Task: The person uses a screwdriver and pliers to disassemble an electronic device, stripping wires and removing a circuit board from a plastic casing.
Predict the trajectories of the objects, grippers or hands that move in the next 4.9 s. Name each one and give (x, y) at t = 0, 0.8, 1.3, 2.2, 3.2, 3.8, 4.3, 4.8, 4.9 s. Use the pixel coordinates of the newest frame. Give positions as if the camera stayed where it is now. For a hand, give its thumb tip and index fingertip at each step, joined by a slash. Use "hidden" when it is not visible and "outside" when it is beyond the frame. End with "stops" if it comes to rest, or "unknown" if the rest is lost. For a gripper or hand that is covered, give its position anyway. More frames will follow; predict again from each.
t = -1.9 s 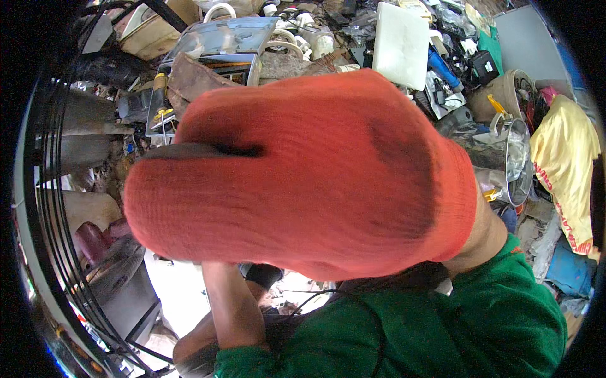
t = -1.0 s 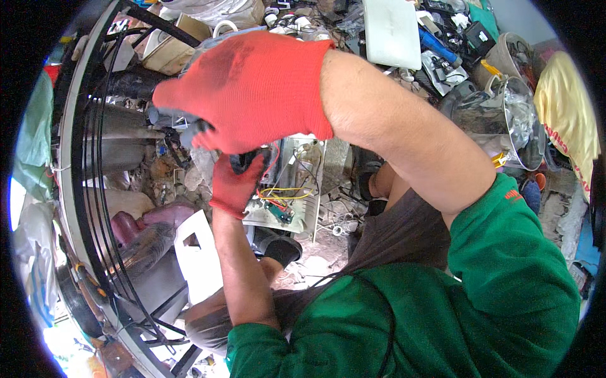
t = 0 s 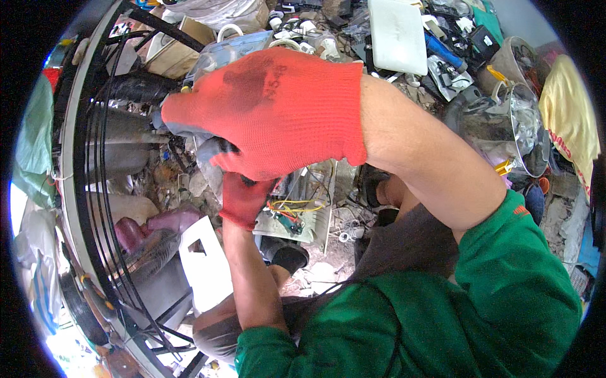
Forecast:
black and yellow screwdriver: hidden (247, 90) (249, 95) hidden hidden (193, 137) (198, 139) (203, 141) (203, 136)
left hand: (276, 173)/(263, 155) (283, 180)/(268, 150) (284, 182)/(266, 149) (275, 179)/(259, 153) (271, 155)/(255, 142) (270, 147)/(257, 138) (270, 153)/(251, 138) (269, 149)/(253, 133) (273, 153)/(261, 141)
right hand: (223, 155)/(201, 119) (253, 122)/(231, 83) (249, 130)/(231, 93) (211, 174)/(200, 140) (192, 160)/(177, 121) (179, 146)/(175, 119) (206, 182)/(195, 145) (185, 171)/(172, 138) (182, 157)/(173, 127)

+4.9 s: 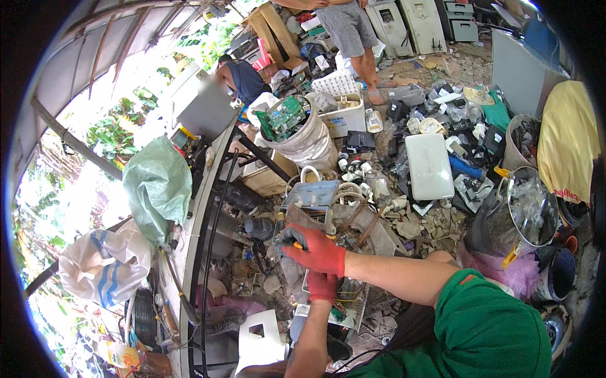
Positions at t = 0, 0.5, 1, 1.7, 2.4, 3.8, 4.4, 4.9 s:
left hand: (333, 264)/(326, 256) (336, 263)/(325, 251) (331, 262)/(319, 249) (327, 263)/(319, 258) (328, 263)/(323, 257) (323, 266)/(311, 253) (322, 263)/(312, 254) (320, 260)/(310, 252)
right hand: (285, 253)/(282, 237) (292, 254)/(299, 239) (294, 264)/(284, 249) (293, 256)/(277, 240) (296, 262)/(278, 246) (295, 265)/(277, 245) (304, 249)/(285, 235) (303, 256)/(283, 234)

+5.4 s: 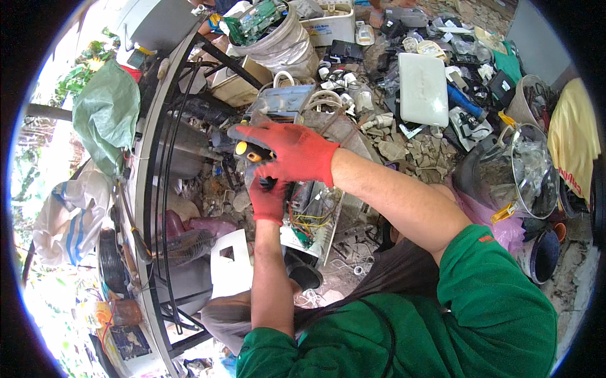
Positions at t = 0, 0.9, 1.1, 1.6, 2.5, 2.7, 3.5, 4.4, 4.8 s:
black and yellow screwdriver: (258, 157) (276, 167) (280, 160) (275, 167) (289, 132) (291, 127) (286, 133) (319, 80) (281, 169)
left hand: (285, 177)/(271, 165) (308, 186)/(286, 175) (313, 189)/(292, 181) (312, 188)/(292, 183) (298, 187)/(285, 178) (291, 187)/(278, 177) (279, 189)/(272, 182) (250, 206)/(248, 193) (286, 224)/(273, 197)
right hand: (259, 174)/(241, 129) (287, 177)/(286, 160) (291, 171)/(289, 158) (290, 178)/(290, 163) (294, 152)/(286, 145) (293, 145)/(285, 142) (289, 150)/(281, 146) (319, 103)/(310, 97) (295, 191)/(288, 180)

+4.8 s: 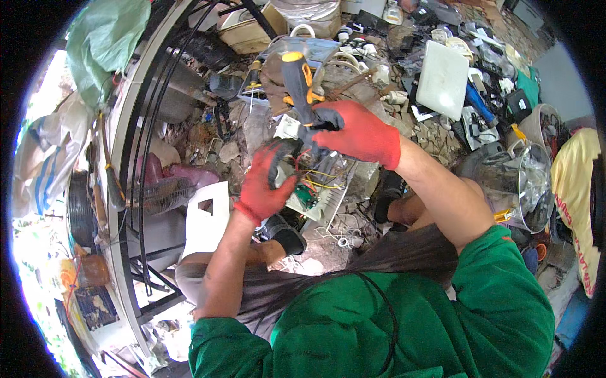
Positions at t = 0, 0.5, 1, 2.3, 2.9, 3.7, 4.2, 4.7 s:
black and yellow screwdriver: (306, 113) (306, 128) (306, 137) hidden hidden hidden (278, 150) (266, 149)
white plastic device casing with wires and circuit board: (309, 172) (311, 177) (310, 175) (308, 206) (316, 203) (319, 207) (311, 194) (313, 189)
left hand: (292, 177)/(284, 145) (297, 188)/(285, 158) (298, 187)/(287, 157) (304, 163)/(307, 150) (300, 158)/(301, 144) (300, 170)/(296, 148) (264, 146)/(281, 132) (291, 168)/(282, 146)
right hand: (317, 140)/(309, 128) (314, 153)/(308, 137) (317, 157)/(311, 136) (284, 175)/(299, 136) (282, 176)/(282, 142) (284, 178)/(276, 142) (284, 171)/(265, 129) (275, 164)/(248, 137)

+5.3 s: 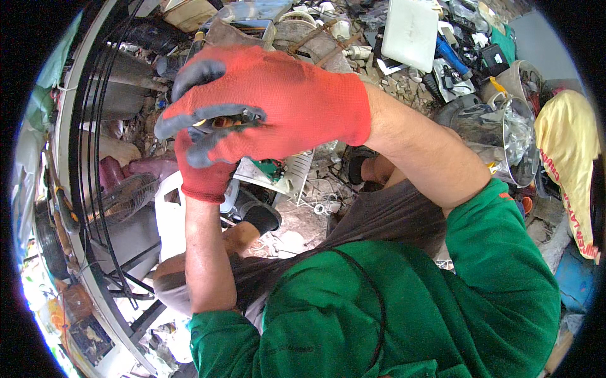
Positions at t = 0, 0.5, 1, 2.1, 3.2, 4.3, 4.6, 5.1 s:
black and yellow screwdriver: (218, 123) (207, 115) (208, 102) (234, 93) (265, 21) (247, 82) (244, 87) (224, 103)
white plastic device casing with wires and circuit board: (271, 165) (275, 155) (275, 152) (273, 152) (278, 130) (266, 134) (272, 133) (281, 142)
left hand: (241, 139)/(225, 111) (242, 138)/(233, 123) (244, 136)/(237, 125) (257, 139)/(250, 118) (189, 78)/(183, 66) (275, 146)/(253, 119) (274, 145)/(253, 116) (243, 133)/(241, 126)
right hand: (220, 135)/(176, 121) (231, 127)/(179, 109) (225, 132)/(175, 83) (247, 113)/(229, 75) (254, 53)/(247, 26) (254, 102)/(251, 78) (255, 105)/(247, 78) (252, 116)/(226, 95)

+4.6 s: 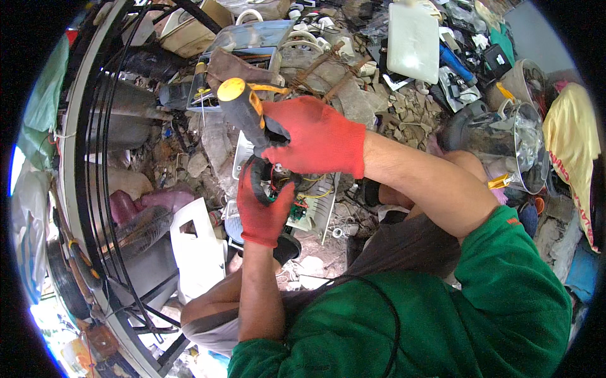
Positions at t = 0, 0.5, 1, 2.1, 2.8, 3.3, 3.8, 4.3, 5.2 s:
black and yellow screwdriver: (256, 134) (236, 153) hidden hidden hidden hidden hidden (192, 177) (206, 159)
white plastic device casing with wires and circuit board: (294, 189) (302, 194) (305, 150) (305, 212) (295, 212) (310, 213) (304, 212) (289, 204) (301, 202)
left hand: (291, 187)/(267, 158) (258, 177)/(254, 168) (262, 186)/(244, 171) (246, 181)/(232, 163) (243, 170)/(220, 157) (244, 166)/(214, 144) (240, 167)/(221, 146) (225, 172)/(213, 161) (253, 169)/(242, 164)
right hand: (269, 153)/(257, 123) (267, 165)/(237, 143) (203, 197)/(181, 164) (246, 211)/(217, 196) (224, 188)/(190, 165) (205, 179)/(165, 152) (201, 192)/(166, 158) (197, 201)/(158, 167) (212, 187)/(166, 151)

